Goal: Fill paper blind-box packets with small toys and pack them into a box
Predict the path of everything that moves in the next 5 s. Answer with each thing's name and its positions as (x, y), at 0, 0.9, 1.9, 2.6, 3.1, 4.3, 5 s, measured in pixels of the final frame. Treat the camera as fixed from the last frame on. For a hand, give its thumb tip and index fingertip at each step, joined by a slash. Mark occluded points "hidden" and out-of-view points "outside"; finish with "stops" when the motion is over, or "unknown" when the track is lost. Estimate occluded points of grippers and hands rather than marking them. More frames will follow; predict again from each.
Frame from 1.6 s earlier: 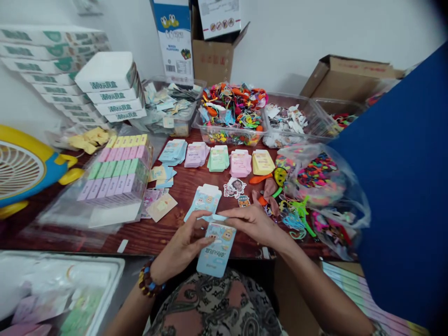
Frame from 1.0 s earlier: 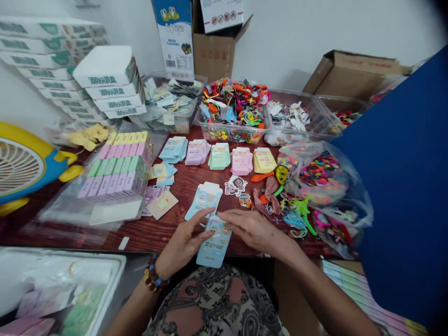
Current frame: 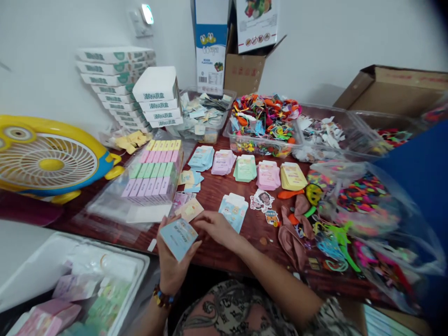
light blue paper packet: (178, 238) (215, 230) (236, 234) (250, 233) (259, 237) (264, 247) (261, 240)
pale yellow card: (190, 210) (240, 228) hidden hidden hidden hidden hidden
dusty pink fabric bow: (290, 241) (290, 241) (290, 241) (290, 241) (297, 236) (290, 257) (281, 242)
left hand: (199, 241)/(169, 219) (219, 245)/(209, 220) (239, 248)/(232, 221) (251, 246)/(246, 217) (259, 253)/(254, 224) (274, 263)/(268, 241) (273, 251)/(262, 232)
right hand: (193, 223)/(193, 225) (242, 219)/(237, 221) (274, 213)/(276, 213) (272, 225)/(262, 224) (304, 234)/(298, 232) (282, 250)/(278, 249) (279, 233)/(271, 230)

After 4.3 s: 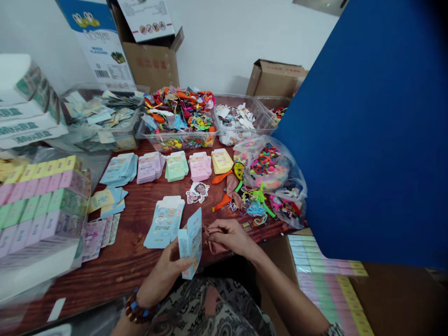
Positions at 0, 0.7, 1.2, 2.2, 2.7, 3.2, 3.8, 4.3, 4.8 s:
light blue paper packet: (191, 243) (191, 236) (196, 240) (197, 234) (198, 233) (197, 230) (199, 230) (205, 234) (207, 233)
dusty pink fabric bow: (214, 240) (209, 229) (214, 225) hidden hidden hidden hidden hidden hidden
left hand: (197, 254)/(199, 233) (198, 242)/(195, 228) (205, 250)/(198, 228) (199, 246)/(194, 220) (200, 244)/(193, 220) (199, 240)/(192, 217) (203, 242)/(193, 218) (207, 246)/(199, 220) (208, 247)/(201, 220)
right hand: (209, 237)/(207, 237) (207, 222)/(200, 222) (215, 221)/(209, 216) (207, 229)/(201, 224) (210, 228)/(208, 235) (208, 225)/(202, 221) (214, 224)/(207, 219) (230, 222)/(227, 218) (266, 220)/(264, 219)

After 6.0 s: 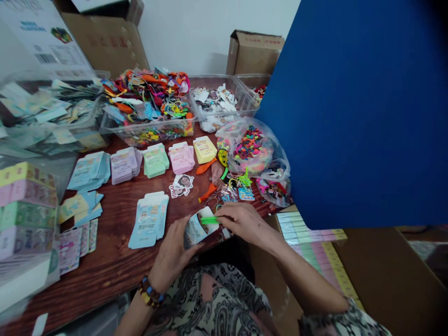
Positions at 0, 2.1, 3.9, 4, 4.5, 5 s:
light blue paper packet: (199, 227) (196, 221) (194, 210) (196, 208) (183, 213) (178, 213)
green plastic stick toy: (210, 220) (198, 213) (194, 202) (195, 199) hidden hidden
left hand: (200, 240)/(194, 217) (196, 233)/(190, 210) (198, 222)/(187, 202) (199, 221)/(186, 202) (193, 222)/(177, 204) (191, 220)/(172, 205)
right hand: (217, 219)/(213, 223) (238, 156)/(242, 156) unknown

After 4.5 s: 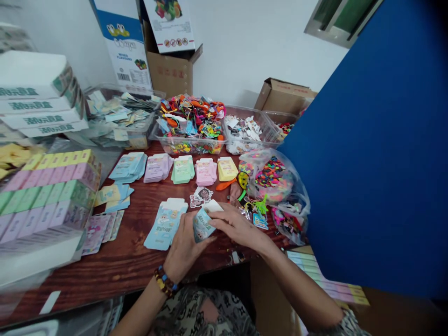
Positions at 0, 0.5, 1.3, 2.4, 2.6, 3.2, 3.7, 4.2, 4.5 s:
light blue paper packet: (205, 222) (202, 221) (202, 242) (197, 251) (195, 251) (192, 253) (190, 257) (120, 263) (119, 261)
left hand: (212, 234)/(201, 212) (210, 231)/(197, 212) (200, 237)/(199, 223) (194, 243)/(187, 229) (193, 243)/(188, 229) (192, 243)/(189, 228) (190, 248)/(191, 238) (111, 255)/(110, 240) (137, 242)/(136, 227)
right hand: (211, 221)/(206, 219) (211, 226)/(206, 221) (212, 224)/(206, 226) (202, 230)/(193, 228) (202, 230)/(192, 228) (200, 236)/(189, 231) (199, 244)/(192, 242) (166, 228)/(175, 211) (173, 217)/(178, 215)

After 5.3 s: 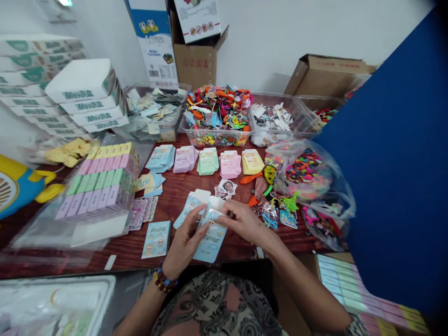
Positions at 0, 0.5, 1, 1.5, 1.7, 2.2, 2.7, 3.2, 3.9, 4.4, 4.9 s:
light blue paper packet: (212, 232) (220, 237) (220, 243) (220, 249) (219, 249) (219, 249) (208, 228) (177, 236) (204, 242) (206, 247) (205, 247)
left hand: (210, 224)/(206, 205) (215, 231)/(214, 212) (217, 237)/(216, 219) (218, 242)/(214, 225) (217, 241)/(213, 224) (218, 242)/(221, 223) (209, 241)/(196, 208) (193, 245)/(177, 223) (207, 259)/(194, 228) (212, 266)/(201, 230) (213, 265)/(201, 229)
right hand: (216, 218)/(226, 221) (226, 224)/(227, 217) (231, 220)/(226, 215) (226, 226)/(220, 224) (227, 226)/(218, 223) (230, 234)/(224, 228) (218, 218)/(218, 218) (199, 213)/(200, 205) (155, 192)/(156, 190) (159, 202)/(161, 196) (161, 202)/(161, 195)

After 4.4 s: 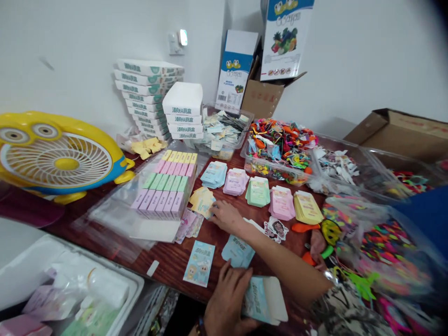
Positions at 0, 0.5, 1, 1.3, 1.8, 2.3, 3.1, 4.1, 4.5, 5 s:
light blue paper packet: (263, 300) (264, 300) (262, 296) (262, 294) (256, 266) (269, 270) (265, 264) (270, 272) (268, 264) (262, 262)
yellow printed card: hidden hidden (208, 212) (212, 206) (290, 252) (304, 274) hidden hidden hidden hidden
cartoon girl sticker: (279, 229) (279, 229) (279, 229) (279, 229) (279, 229) (279, 229) (276, 229) (287, 234) (293, 240) (293, 244)
left hand: (256, 324)/(254, 272) (259, 324)/(255, 271) (259, 325)/(255, 272) (259, 321)/(254, 271) (260, 285)/(247, 253) (271, 286)/(264, 251) (259, 278)/(260, 252) (269, 288)/(263, 259) (266, 280)/(261, 252) (262, 278)/(255, 250)
right hand: (209, 217)/(210, 211) (210, 217)/(210, 209) (212, 224)/(213, 209) (217, 207)/(217, 205) (306, 246)/(297, 236) (319, 280)/(306, 268) (283, 239)/(280, 232) (298, 233)/(297, 235) (307, 243)/(304, 243) (309, 247)/(306, 251)

